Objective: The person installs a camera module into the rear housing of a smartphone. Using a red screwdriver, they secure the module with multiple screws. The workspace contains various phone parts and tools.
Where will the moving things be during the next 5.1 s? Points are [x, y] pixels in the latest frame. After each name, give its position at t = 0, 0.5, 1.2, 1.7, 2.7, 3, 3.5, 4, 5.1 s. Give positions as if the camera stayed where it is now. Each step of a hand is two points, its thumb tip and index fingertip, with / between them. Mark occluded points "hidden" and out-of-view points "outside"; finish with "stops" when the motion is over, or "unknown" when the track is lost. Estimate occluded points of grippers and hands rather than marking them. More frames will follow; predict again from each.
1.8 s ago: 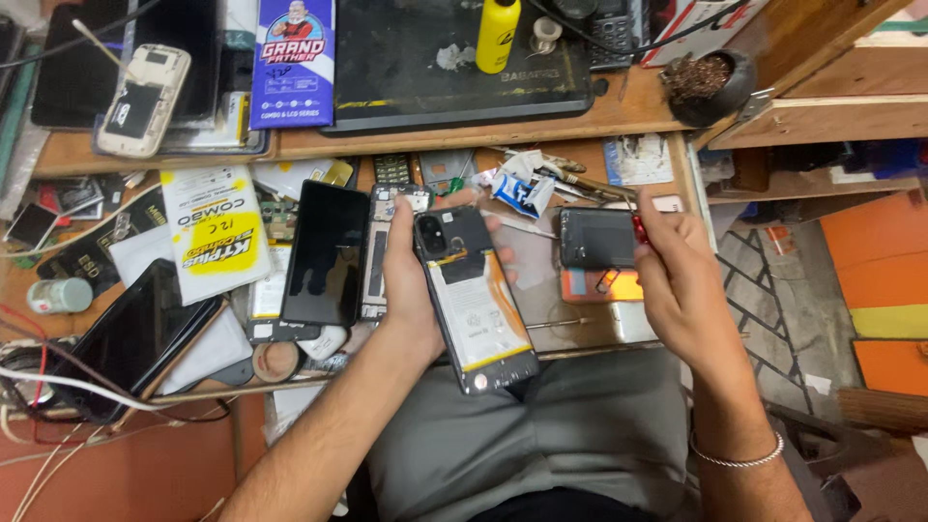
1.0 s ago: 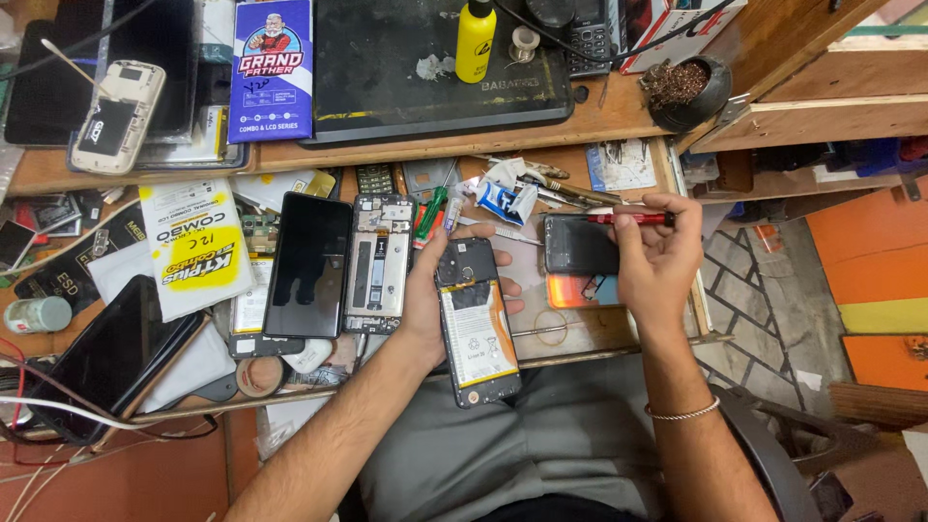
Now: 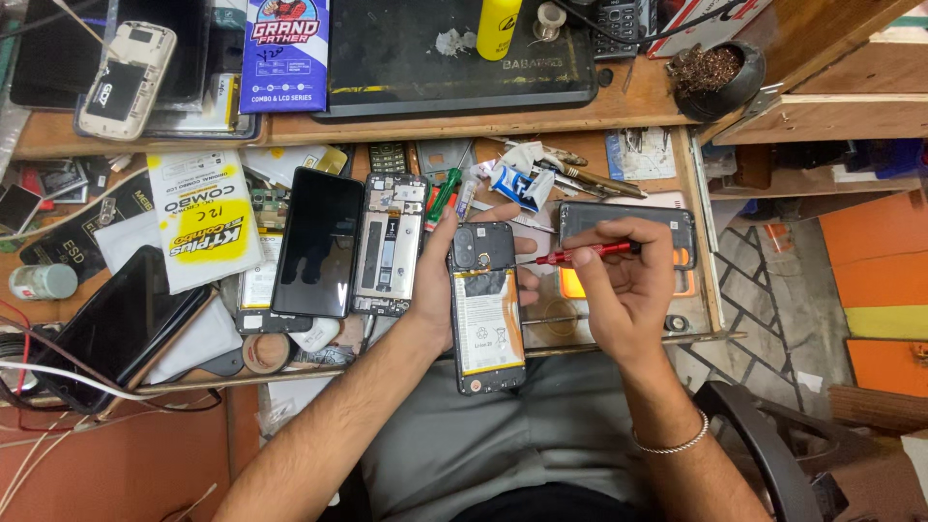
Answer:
red precision screwdriver: [583, 254] [574, 252] [561, 250] [541, 246] [505, 260] [507, 258] [510, 257] [499, 262] [500, 258]
left hand: [445, 206]/[516, 209] [444, 206]/[513, 208] [444, 208]/[510, 213] [435, 208]/[502, 212] [437, 216]/[495, 233] stops
right hand: [584, 253]/[608, 228] [573, 252]/[595, 226] [561, 252]/[579, 228] [543, 250]/[553, 233] [532, 282]/[510, 260] [517, 279]/[500, 237] [515, 268]/[511, 236] [514, 278]/[508, 252] [520, 268]/[515, 246]

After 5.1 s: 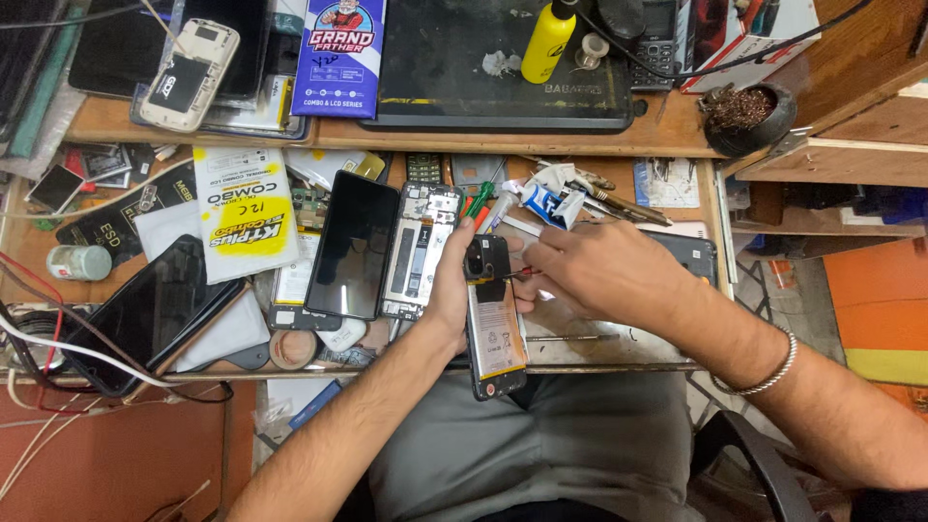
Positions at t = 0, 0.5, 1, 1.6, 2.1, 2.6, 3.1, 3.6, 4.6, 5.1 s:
red precision screwdriver: [529, 271] [610, 269] [685, 267] [664, 223] [659, 223] [592, 228] [587, 228] [587, 231] [543, 223] [571, 221]
left hand: [462, 220]/[521, 246] [463, 219]/[524, 240] [478, 234]/[512, 228] [467, 223]/[522, 227] [469, 221]/[532, 224] [467, 224]/[532, 240] [467, 223]/[531, 238] [466, 223]/[528, 237] [466, 218]/[519, 240] [462, 215]/[524, 231]
right hand: [549, 283]/[545, 261] [532, 268]/[549, 259] [671, 263]/[681, 254] [659, 218]/[688, 196] [661, 218]/[686, 196] [602, 222]/[619, 196] [596, 222]/[613, 198] [598, 223]/[613, 199] [534, 228]/[540, 218] [573, 213]/[590, 210]

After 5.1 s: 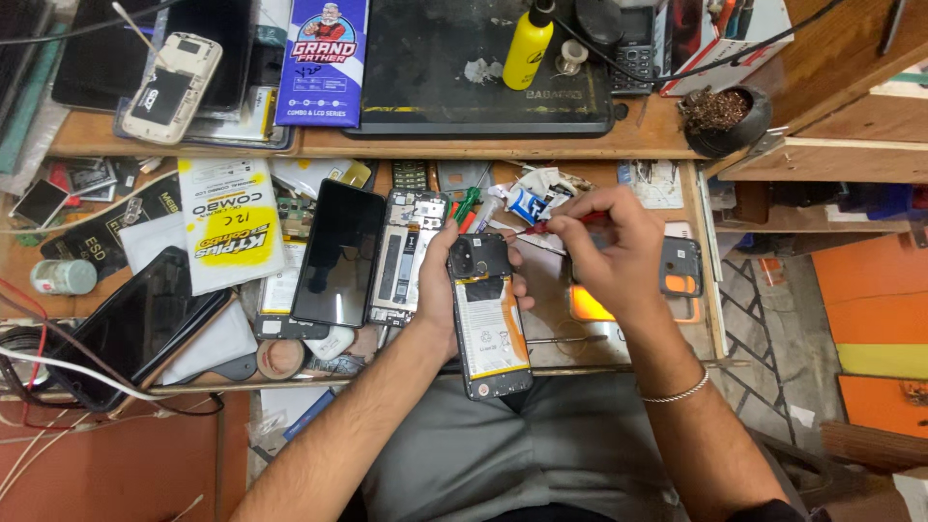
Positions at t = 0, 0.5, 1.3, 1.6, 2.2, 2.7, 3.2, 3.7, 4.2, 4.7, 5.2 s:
red precision screwdriver: [558, 223] [548, 226] [537, 223] [528, 221] [526, 222] [536, 220] [543, 217] [539, 231] [592, 231] [641, 230] [687, 230]
left hand: [451, 220]/[513, 234] [450, 219]/[512, 234] [455, 225]/[511, 244] [443, 224]/[500, 243] [446, 226]/[502, 242] [449, 227]/[507, 242] [449, 227]/[510, 240] [444, 224]/[511, 234] [443, 224]/[519, 222] [441, 227]/[508, 227] [446, 216]/[502, 208]
right hand: [560, 216]/[576, 212] [547, 219]/[562, 216] [527, 225]/[537, 204] [523, 223]/[532, 204] [517, 226]/[526, 205] [522, 227]/[536, 207] [526, 227]/[542, 206] [526, 230]/[556, 223] [547, 235]/[549, 232] [543, 234]/[555, 234] [673, 223]/[708, 206]

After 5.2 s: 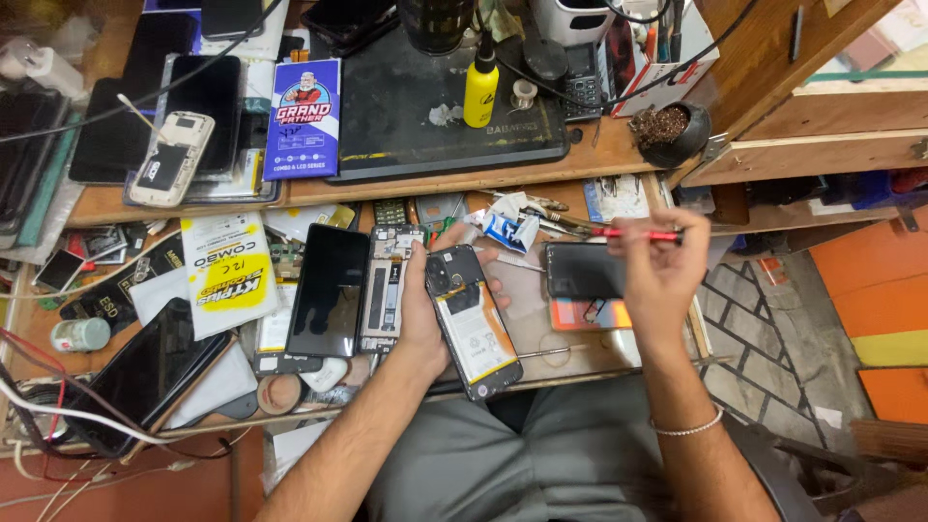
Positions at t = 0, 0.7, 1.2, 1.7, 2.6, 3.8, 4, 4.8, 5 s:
black smartphone with exposed battery: [473, 322] [470, 342] [469, 337] [460, 338] [457, 336] [459, 335] [459, 335] [466, 341] [468, 338]
red precision screwdriver: [635, 233] [605, 247] [536, 257] [493, 278] [485, 284] [484, 278] [482, 276] [466, 284] [477, 274]
left hand: [416, 242]/[468, 230] [453, 264]/[471, 266] [428, 247]/[474, 267] [413, 248]/[466, 268] [417, 250]/[461, 269] [420, 250]/[464, 269] [420, 250]/[463, 270] [419, 247]/[472, 263] [417, 250]/[476, 268]
right hand: [622, 228]/[650, 210] [592, 246]/[620, 226] [526, 260]/[551, 235] [485, 279]/[506, 254] [473, 288]/[490, 266] [472, 279]/[488, 257] [468, 278]/[486, 258] [455, 292]/[462, 270] [453, 293]/[460, 265]

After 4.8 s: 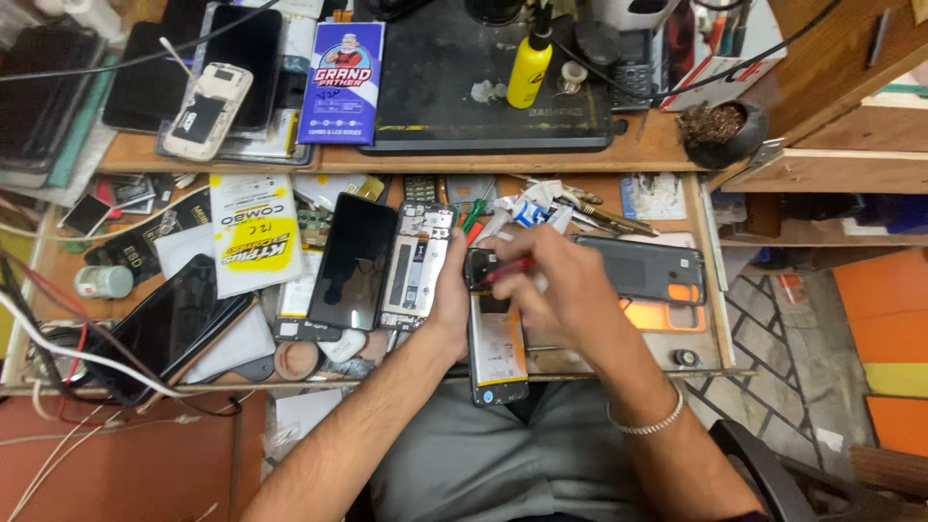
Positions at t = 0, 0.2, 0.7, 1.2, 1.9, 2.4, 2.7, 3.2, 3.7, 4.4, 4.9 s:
black smartphone with exposed battery: [496, 326] [499, 323] [498, 326] [497, 325] [499, 327] [501, 329] [501, 327] [493, 324] [496, 299] [511, 323] [506, 329]
red precision screwdriver: [509, 268] [523, 259] [521, 267] [517, 265] [506, 271] [499, 273] [493, 268] [493, 257] [510, 276] [656, 258] [645, 258]
left hand: [456, 225]/[510, 247] [455, 228]/[513, 252] [453, 229]/[507, 247] [453, 232]/[507, 250] [453, 225]/[505, 245] [455, 228]/[508, 252] [456, 228]/[510, 239] [446, 221]/[487, 242] [433, 242]/[476, 245] [494, 249]/[503, 247] [512, 253]/[516, 256]
right hand: [497, 275]/[506, 253] [496, 276]/[506, 247] [497, 284]/[503, 253] [493, 287]/[500, 254] [489, 282]/[500, 263] [499, 284]/[497, 255] [492, 280]/[491, 258] [495, 267]/[502, 256] [517, 285]/[531, 283] [636, 255]/[671, 239] [634, 256]/[667, 236]

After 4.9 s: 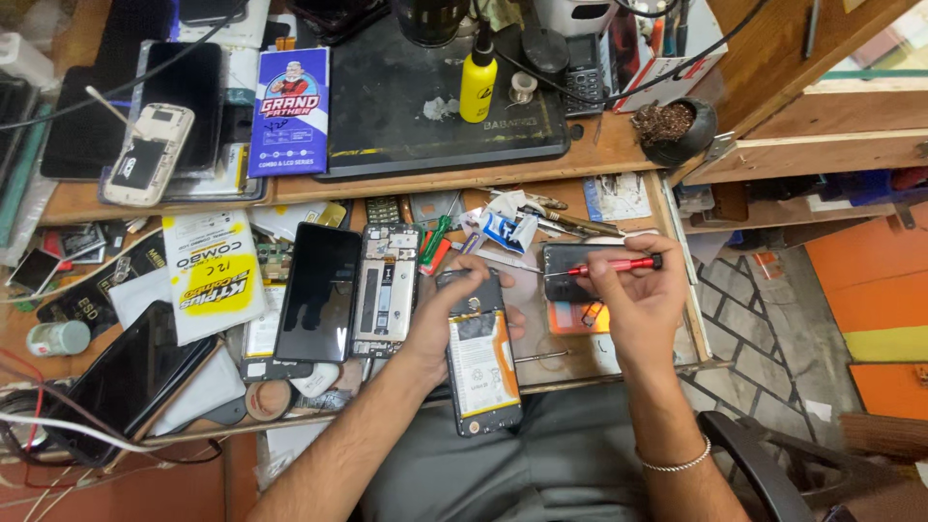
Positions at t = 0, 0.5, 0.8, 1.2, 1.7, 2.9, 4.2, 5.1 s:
red precision screwdriver: [609, 265] [559, 263] [560, 265] [555, 268] [536, 277] [516, 281] [497, 276] [491, 281]
left hand: [477, 274]/[482, 276] [485, 276]/[495, 278] [482, 274]/[492, 277] [484, 276]/[495, 280] [464, 266]/[488, 281] [423, 250]/[473, 277] [414, 248]/[466, 275] [414, 245]/[465, 269]
right hand: [597, 265]/[628, 243] [549, 268]/[579, 238] [545, 272]/[578, 240] [541, 275]/[574, 242] [526, 288]/[548, 251] [492, 293]/[506, 269] [477, 292]/[488, 270] [472, 294]/[482, 275]

